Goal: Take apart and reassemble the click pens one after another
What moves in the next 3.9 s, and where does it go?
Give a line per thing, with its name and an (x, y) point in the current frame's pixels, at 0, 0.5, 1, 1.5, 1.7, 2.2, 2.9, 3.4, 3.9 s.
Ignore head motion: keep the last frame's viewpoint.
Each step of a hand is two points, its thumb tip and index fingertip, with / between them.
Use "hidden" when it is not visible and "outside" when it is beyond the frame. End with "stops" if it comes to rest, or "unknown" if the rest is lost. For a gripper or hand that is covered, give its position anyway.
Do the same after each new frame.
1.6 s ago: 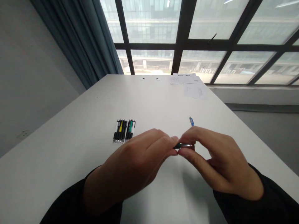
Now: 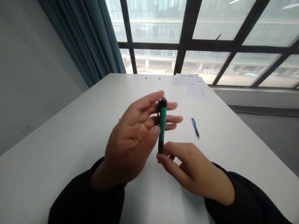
green click pen: (162, 126) hidden hidden (170, 128) (164, 122) (189, 125) (190, 125) (189, 124) (188, 122)
white click pen with black grip: (134, 128) (134, 128) (134, 128) (134, 128) (134, 128) (134, 128) (134, 128) (137, 129) (145, 135)
left hand: (158, 127)/(161, 93) (170, 145)/(177, 114) (171, 144)/(175, 111) (170, 137)/(168, 103) (168, 126)/(158, 97) (154, 137)/(152, 127) (135, 137)/(132, 135) (135, 138)/(134, 138) (138, 139)/(140, 137)
right hand: (160, 158)/(164, 165) (166, 171)/(170, 178) (166, 171)/(169, 175) (164, 167)/(167, 171) (160, 153)/(170, 161) (188, 137)/(191, 141) (192, 135)/(197, 141) (191, 134)/(196, 142) (177, 143)/(179, 145)

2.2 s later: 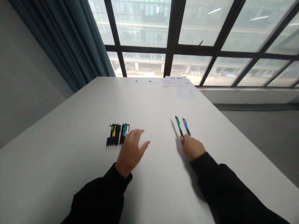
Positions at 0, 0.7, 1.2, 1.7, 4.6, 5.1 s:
green click pen: (179, 126) (179, 125) (179, 125) (176, 119) stops
white click pen with black grip: (127, 132) (127, 132) (129, 135) (138, 139) (140, 121) (143, 132)
silver pen tip cone: hidden hidden hidden hidden (109, 112) (139, 122)
left hand: (147, 141)/(144, 131) (128, 143)/(124, 141) (128, 143)/(127, 144) (131, 144)/(133, 143) unknown
right hand: (180, 137)/(184, 141) (184, 135)/(189, 140) (183, 134)/(188, 141) (170, 144)/(173, 146) (171, 134)/(175, 149) (169, 135)/(169, 141)

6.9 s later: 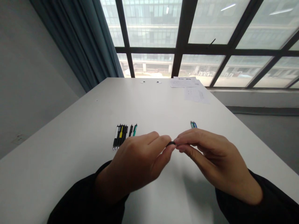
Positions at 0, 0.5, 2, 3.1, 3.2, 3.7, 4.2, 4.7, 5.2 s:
white click pen with black grip: (152, 146) (152, 148) (140, 145) (138, 149) (138, 149) (138, 149) (139, 159) (148, 200) (154, 209)
silver pen tip cone: (178, 144) (177, 147) (167, 160) hidden hidden hidden (166, 162) stops
small pen spring: hidden hidden hidden (181, 162) (182, 162) (186, 167) (173, 164) stops
thin ink refill: hidden hidden (170, 142) (169, 157) (169, 157) (170, 158) (149, 152) (154, 165) (170, 172)
left hand: (172, 150)/(170, 144) (172, 151)/(164, 153) (172, 146)/(157, 151) (182, 168)/(153, 162) (181, 168)/(152, 162) (181, 169)/(152, 163) (164, 145)/(154, 158) (160, 160)/(157, 168) (170, 171)/(172, 182)
right hand: (182, 148)/(177, 147) (183, 152)/(177, 153) (166, 163)/(165, 159) (188, 184)/(176, 162) (189, 186)/(177, 162) (196, 204)/(186, 167) (172, 171)/(175, 161) (170, 172)/(174, 160) (179, 157)/(179, 159)

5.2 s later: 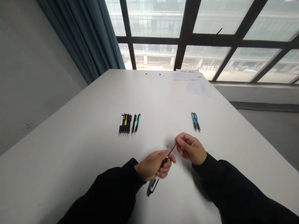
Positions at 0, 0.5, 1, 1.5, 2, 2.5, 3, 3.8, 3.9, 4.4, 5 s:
white click pen with black grip: (157, 177) (153, 155) (157, 160) (157, 157) (157, 157) (157, 157) (152, 147) (154, 149) (154, 151) (153, 150) (153, 146)
thin ink refill: (171, 151) (181, 156) (178, 158) (178, 156) (178, 156) (178, 156) (183, 148) (173, 128) (172, 130) (159, 140) (158, 138)
left hand: (171, 151)/(172, 160) (160, 140)/(161, 138) (162, 139)/(163, 142) (159, 133)/(158, 137) (159, 135)/(159, 139) (162, 139)/(159, 140) (159, 141)/(157, 144) (153, 148)/(157, 148) (153, 152)/(158, 152) (153, 147)/(157, 149) (155, 144)/(159, 145)
right hand: (180, 139)/(179, 142) (178, 143)/(183, 148) (175, 142)/(180, 148) (179, 136)/(187, 143) (179, 137)/(187, 144) (177, 142)/(186, 146) (180, 146)/(182, 148) (177, 123)/(178, 125) (178, 124)/(178, 125) (161, 143)/(160, 141) (162, 138)/(161, 140)

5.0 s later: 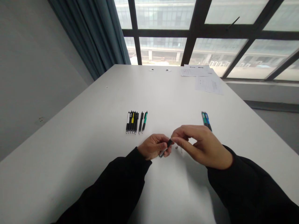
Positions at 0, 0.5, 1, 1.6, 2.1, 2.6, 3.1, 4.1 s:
silver pen tip cone: (176, 147) (176, 147) (176, 147) (176, 147) (176, 147) (176, 147) (178, 144) (184, 136)
small pen spring: hidden hidden (182, 148) (180, 138) (179, 139) (179, 140) (179, 142) (180, 138)
right hand: (176, 140)/(174, 143) (183, 148)/(188, 148) (188, 149)/(187, 151) (184, 142)/(182, 141) (185, 141)/(180, 143) (186, 143)/(180, 143) (184, 145)/(176, 141) (185, 140)/(182, 137)

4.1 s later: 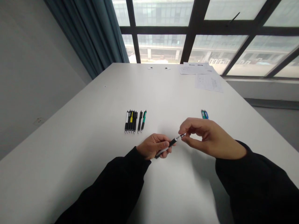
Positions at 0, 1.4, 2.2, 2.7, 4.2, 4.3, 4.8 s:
white click pen with black grip: (166, 147) (167, 147) (167, 148) (168, 148) (168, 147) (168, 147) (171, 119)
left hand: (170, 144)/(173, 146) (171, 143)/(173, 147) (171, 143)/(173, 147) (172, 144)/(171, 149) (176, 150)/(174, 151) (175, 149)/(173, 149) (166, 108)/(166, 97)
right hand: (184, 139)/(181, 137) (185, 139)/(179, 139) (181, 141)/(176, 142) (177, 146)/(177, 140) (173, 140)/(184, 144) (173, 140)/(184, 144) (170, 142)/(180, 148)

